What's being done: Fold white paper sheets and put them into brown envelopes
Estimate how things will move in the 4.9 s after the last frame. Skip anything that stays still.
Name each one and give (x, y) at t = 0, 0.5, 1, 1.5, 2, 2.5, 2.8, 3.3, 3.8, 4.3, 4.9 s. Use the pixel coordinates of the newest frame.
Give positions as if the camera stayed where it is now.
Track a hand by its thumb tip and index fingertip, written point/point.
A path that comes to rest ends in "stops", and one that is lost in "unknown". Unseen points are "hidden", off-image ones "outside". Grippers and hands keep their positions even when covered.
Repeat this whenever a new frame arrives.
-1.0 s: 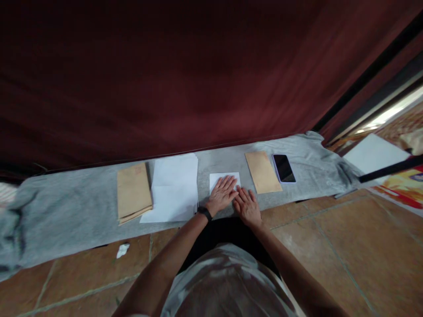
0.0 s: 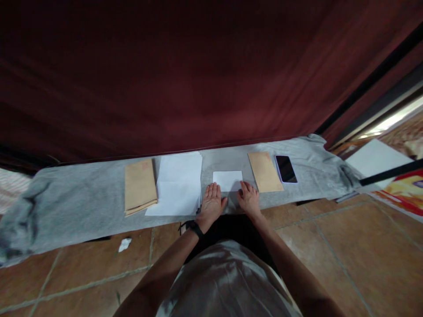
left hand: (225, 198)/(220, 186) (227, 186)/(228, 184) (225, 188)/(228, 191) (232, 203)/(230, 193) (228, 208)/(228, 192) (230, 213)/(221, 193) (226, 209)/(218, 193) (236, 196)/(234, 184) (225, 188)/(221, 176) (219, 189)/(218, 177) (224, 188)/(218, 176)
right hand: (240, 192)/(240, 182) (239, 183)/(236, 175) (239, 191)/(237, 180) (236, 196)/(233, 187) (225, 201)/(224, 188) (234, 203)/(236, 189) stops

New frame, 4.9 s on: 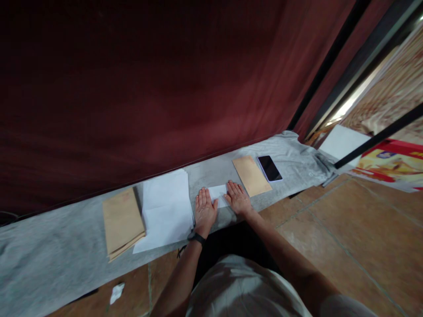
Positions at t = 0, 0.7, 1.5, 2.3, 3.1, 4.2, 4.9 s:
left hand: (215, 201)/(207, 190) (215, 201)/(207, 190) (219, 216)/(209, 204) (215, 200)/(210, 190) (211, 203)/(207, 191) (215, 202)/(207, 191) (216, 202)/(208, 192)
right hand: (225, 196)/(227, 185) (225, 201)/(226, 189) (225, 200)/(227, 188) (226, 200)/(228, 189) (221, 200)/(219, 189) (227, 197)/(226, 186) (229, 216)/(226, 203)

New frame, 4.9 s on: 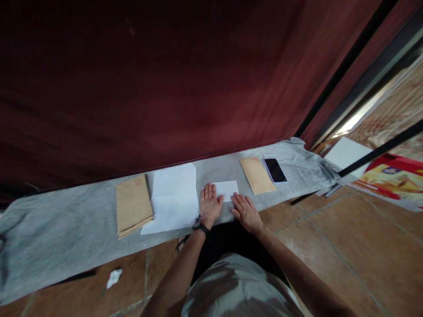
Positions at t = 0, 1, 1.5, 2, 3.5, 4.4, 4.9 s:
left hand: (222, 197)/(214, 186) (234, 214)/(233, 199) (234, 214)/(233, 199) (232, 213)/(232, 199) (212, 189)/(213, 187) (213, 197)/(214, 189) (234, 200)/(227, 189)
right hand: (233, 211)/(231, 198) (234, 206)/(231, 196) (231, 194)/(231, 185) (229, 202)/(227, 191) (239, 186)/(239, 193) (230, 196)/(228, 187) (229, 202)/(227, 190)

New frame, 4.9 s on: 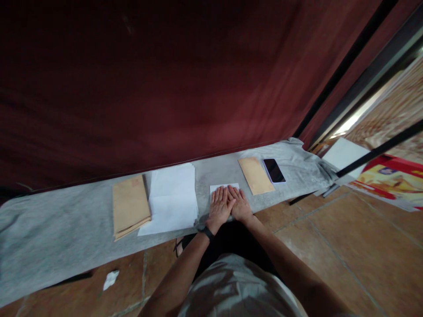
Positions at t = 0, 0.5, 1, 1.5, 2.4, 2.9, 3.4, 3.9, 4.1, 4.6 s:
left hand: (232, 201)/(226, 190) (222, 201)/(214, 189) (219, 201)/(215, 189) (222, 201)/(215, 189) (227, 202)/(222, 190) (225, 213)/(224, 200) (227, 218)/(225, 202) (226, 217)/(224, 201) (226, 217)/(223, 201) (225, 215)/(221, 199)
right hand: (227, 202)/(225, 191) (234, 196)/(235, 186) (221, 197)/(220, 187) (232, 197)/(234, 187) (234, 204)/(232, 193) (234, 205)/(233, 193) (238, 206)/(239, 194) (227, 211)/(226, 198) (233, 208)/(233, 196) (232, 190)/(229, 183)

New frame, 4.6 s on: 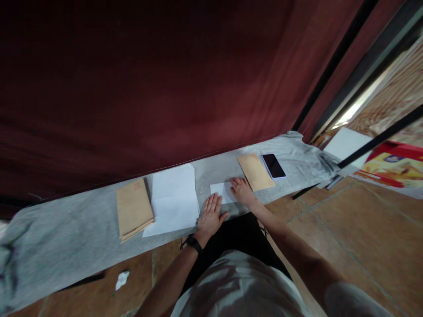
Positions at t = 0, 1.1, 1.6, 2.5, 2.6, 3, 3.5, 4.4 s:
left hand: (226, 213)/(221, 197) (222, 208)/(228, 200) (214, 204)/(218, 192) (216, 191)/(220, 184) (215, 187)/(220, 180) (229, 197)/(229, 190) (233, 209)/(227, 194) (232, 202)/(228, 191)
right hand: (232, 188)/(229, 181) (234, 187)/(231, 184) (235, 197)/(232, 192) (237, 194)/(240, 194) (235, 195)/(239, 195) (237, 196)/(238, 197) (244, 196)/(244, 195) (236, 196)/(235, 185)

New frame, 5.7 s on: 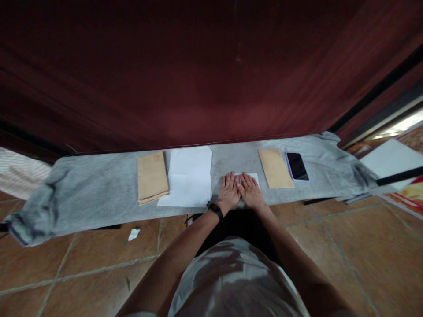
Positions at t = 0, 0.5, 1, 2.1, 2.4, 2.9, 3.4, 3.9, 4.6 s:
right hand: (239, 187)/(240, 177) (248, 186)/(252, 175) (248, 186)/(252, 175) (239, 199)/(239, 186) (248, 197)/(249, 185) (251, 196)/(253, 184) (243, 194)/(243, 183) (250, 192)/(253, 181) (244, 185)/(245, 176)

